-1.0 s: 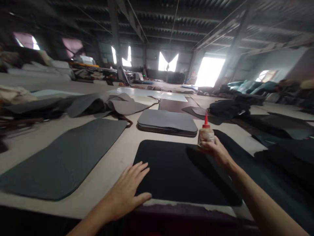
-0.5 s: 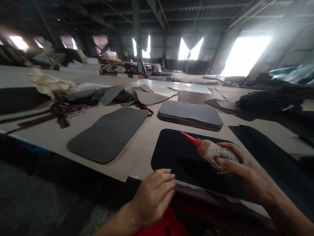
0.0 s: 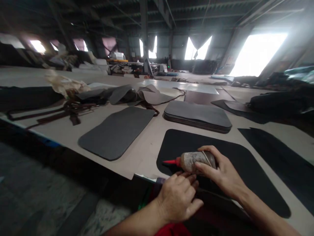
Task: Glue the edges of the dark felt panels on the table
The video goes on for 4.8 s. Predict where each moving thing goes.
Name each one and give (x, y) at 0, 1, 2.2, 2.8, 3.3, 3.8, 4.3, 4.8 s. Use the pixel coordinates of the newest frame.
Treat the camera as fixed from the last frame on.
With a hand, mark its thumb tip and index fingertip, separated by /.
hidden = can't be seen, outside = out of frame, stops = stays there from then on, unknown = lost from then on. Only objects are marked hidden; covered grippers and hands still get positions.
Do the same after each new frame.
glue bottle with red nozzle: (193, 161) (183, 141) (183, 141) (184, 125) (225, 133) (271, 147) outside outside
left hand: (204, 202)/(199, 184) (204, 201)/(199, 183) (203, 200)/(198, 183) (202, 203)/(197, 183) (201, 196)/(199, 183) (198, 193)/(199, 182) (200, 193)/(200, 183) (202, 194)/(200, 183)
right hand: (197, 162)/(199, 154) (185, 141)/(186, 136) (184, 140)/(186, 136) (186, 123)/(189, 121) (229, 131)/(231, 128) (275, 147)/(279, 144) outside outside

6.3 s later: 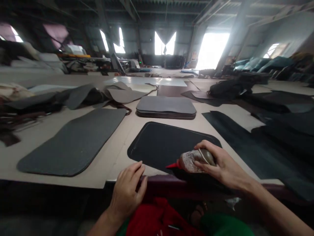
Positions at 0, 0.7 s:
glue bottle with red nozzle: (193, 161) (157, 145)
right hand: (197, 162)/(197, 154) (159, 146)/(160, 139)

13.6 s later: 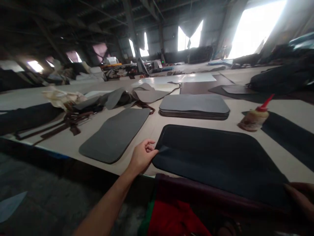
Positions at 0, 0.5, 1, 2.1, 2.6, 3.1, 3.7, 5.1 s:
glue bottle with red nozzle: (255, 119) (255, 119) (255, 119) (255, 119) (242, 125) (226, 133) (192, 150) (196, 150)
dark blue-gray fabric strip: (216, 176) (215, 174) (217, 173) (212, 167) (208, 166) (208, 166) (202, 173) (209, 173)
left hand: (158, 150)/(155, 144) (157, 153)/(156, 146) (169, 159)/(170, 153) (158, 176)/(161, 161) unknown

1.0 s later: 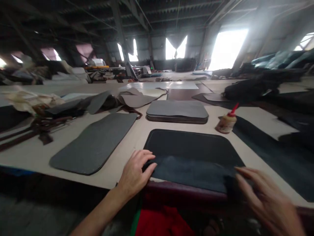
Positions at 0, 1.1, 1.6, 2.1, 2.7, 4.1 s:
glue bottle with red nozzle: (227, 123) (227, 123) (216, 129) (203, 136) (173, 154) (176, 154)
dark blue-gray fabric strip: (192, 173) (191, 168) (187, 167) (187, 167) (182, 176) (188, 174)
left hand: (153, 164)/(155, 158) (143, 184)/(146, 167) unknown

